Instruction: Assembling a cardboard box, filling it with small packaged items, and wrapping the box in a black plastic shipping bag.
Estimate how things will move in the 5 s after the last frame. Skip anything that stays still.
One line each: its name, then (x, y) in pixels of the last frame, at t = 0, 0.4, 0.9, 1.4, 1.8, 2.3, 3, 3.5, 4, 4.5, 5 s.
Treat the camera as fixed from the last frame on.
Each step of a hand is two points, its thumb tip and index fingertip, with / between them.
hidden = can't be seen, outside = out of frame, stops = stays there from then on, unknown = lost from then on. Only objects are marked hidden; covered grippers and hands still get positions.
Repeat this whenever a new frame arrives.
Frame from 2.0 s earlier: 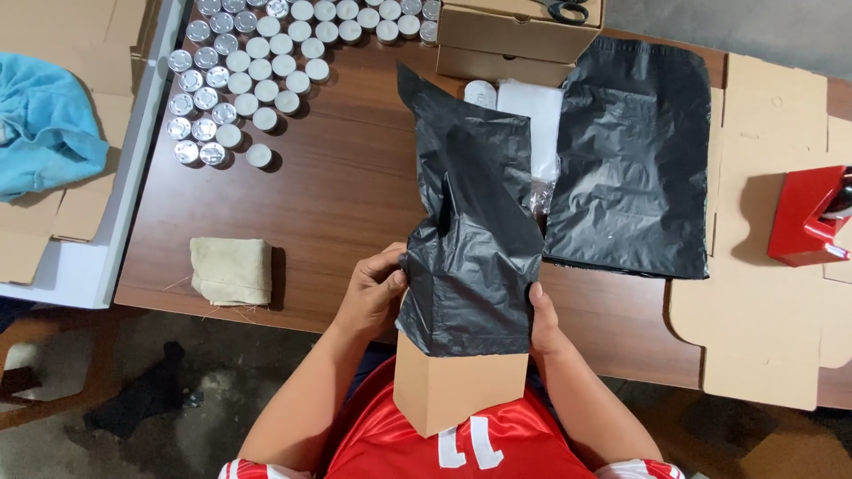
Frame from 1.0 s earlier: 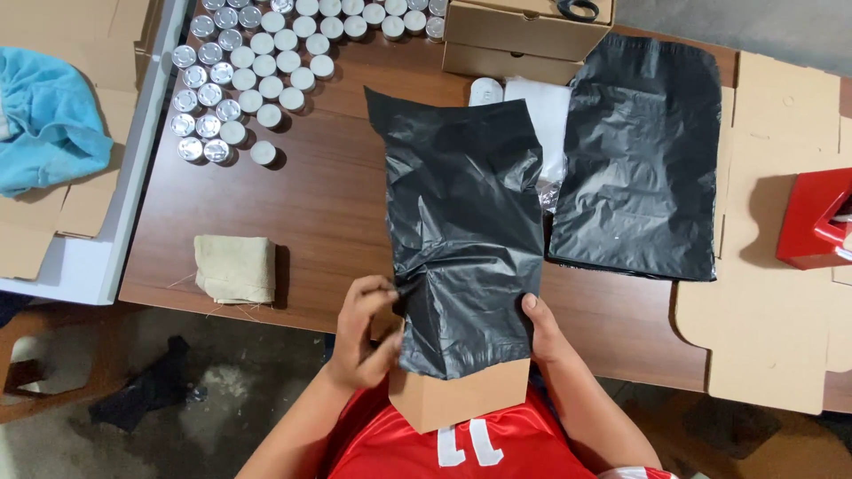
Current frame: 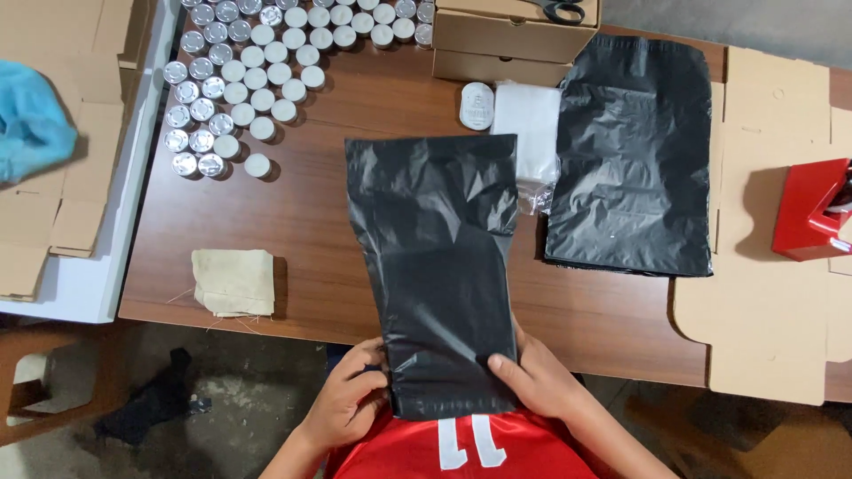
black plastic shipping bag: (437, 273) (437, 268) (416, 210) (416, 204) (431, 201) (429, 193) (428, 210) (424, 193) (429, 182) (429, 181) (428, 169)
left hand: (383, 389)/(393, 389) (397, 379)/(393, 354) (363, 321)/(374, 329) (393, 294)/(383, 274) (372, 303)/(391, 294) (436, 312)/(439, 314) (388, 327)/(396, 302) (390, 289)/(357, 236) (361, 276)/(357, 271) (364, 261)/(350, 258) (363, 249)/(356, 259)
right hand: (491, 353)/(491, 301) (498, 364)/(500, 308) (514, 302)/(513, 321) (505, 284)/(502, 305) (460, 341)/(486, 338) (419, 329)/(428, 324) (465, 378)/(456, 354) (483, 281)/(502, 219) (498, 263)/(508, 249) (492, 269)/(509, 228) (502, 249)/(498, 244)

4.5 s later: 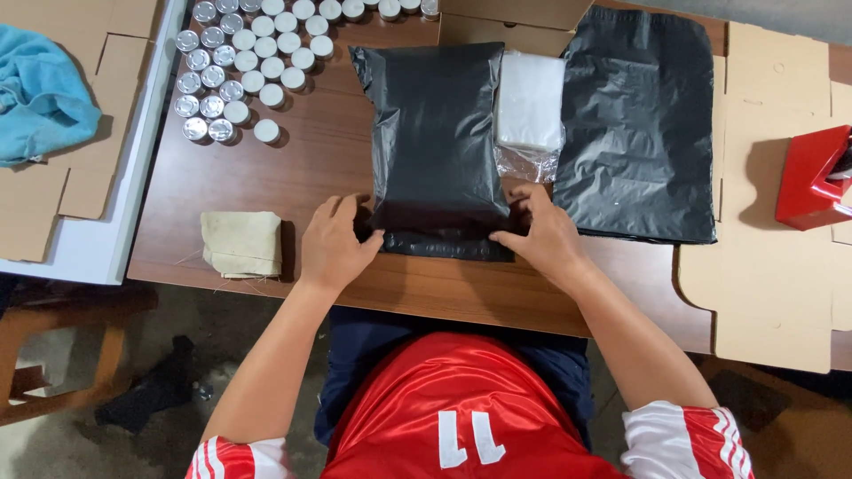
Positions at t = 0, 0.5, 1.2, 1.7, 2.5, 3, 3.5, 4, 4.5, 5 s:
black plastic shipping bag: (437, 146) (435, 137) (434, 131) (431, 128) (432, 157) stops
left hand: (372, 226)/(358, 223) (371, 215)/(364, 224) (378, 212)/(364, 213) (365, 204)/(350, 160) (369, 211)/(339, 150) (358, 196)/(306, 156) (440, 179)/(456, 163) (440, 182)/(448, 183) stops
right hand: (497, 235)/(514, 196) (507, 219)/(503, 215) (474, 206)/(492, 182) (482, 201)/(502, 152) (499, 185)/(523, 153) (505, 185)/(535, 153) (506, 182)/(538, 146) (837, 174)/(838, 167) (848, 195)/(847, 196) outside

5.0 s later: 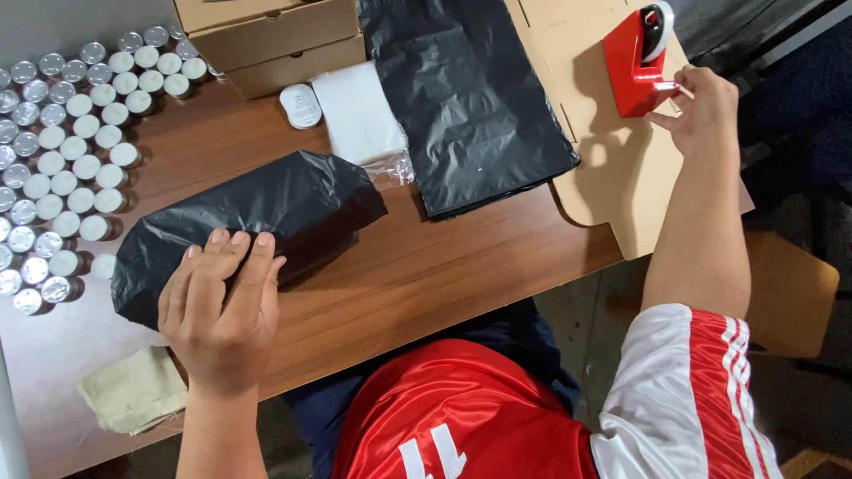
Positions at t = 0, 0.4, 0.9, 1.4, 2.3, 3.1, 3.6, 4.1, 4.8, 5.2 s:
black plastic shipping bag: (250, 229) (248, 224) (244, 222) (243, 220) (246, 219) (245, 221) (245, 226) (246, 213) (249, 214) (300, 276)
left hand: (269, 241)/(269, 243) (272, 240)/(264, 237) (268, 240)/(262, 237) (268, 238)/(263, 237) (271, 237)/(266, 234) (270, 253)/(253, 234) (268, 255)/(252, 240) (254, 252)/(244, 230) (237, 249)/(244, 227) (330, 347)/(340, 327)
right hand: (687, 77)/(687, 75) (671, 83)/(664, 100) (666, 86)/(651, 98) (665, 86)/(656, 95) (665, 89)/(657, 97) (644, 102)/(634, 110) (470, 228)/(457, 199) (285, 257)/(311, 254) (300, 254)/(330, 249) (428, 246)/(399, 224)

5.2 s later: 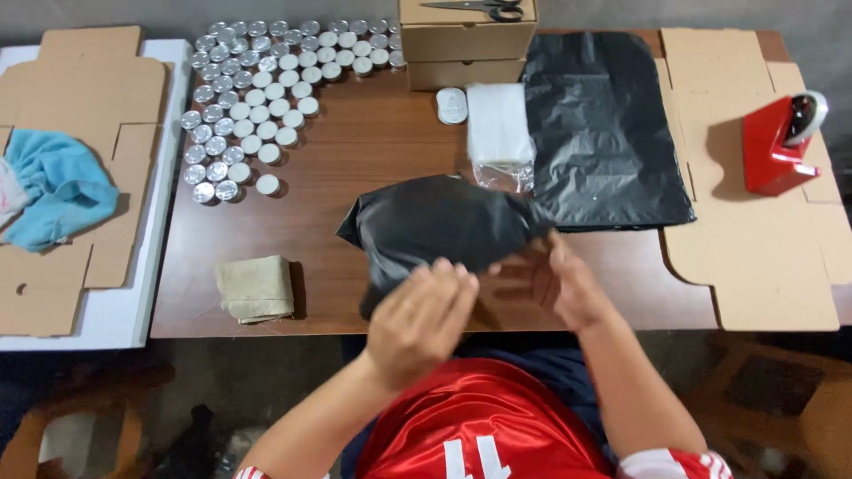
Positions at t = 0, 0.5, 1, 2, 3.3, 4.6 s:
black plastic shipping bag: (442, 234) (445, 219) (436, 225) (420, 226) (407, 228) (403, 228)
left hand: (464, 291)/(475, 278) (357, 223)/(332, 203) (361, 270)/(346, 246) (425, 228)/(416, 188) (450, 253)/(407, 193) (415, 285)/(411, 224)
right hand: (551, 246)/(523, 224) (522, 218)/(560, 195) (500, 245)/(526, 202) (434, 252)/(430, 196) (472, 230)/(475, 194) (466, 291)/(481, 234)

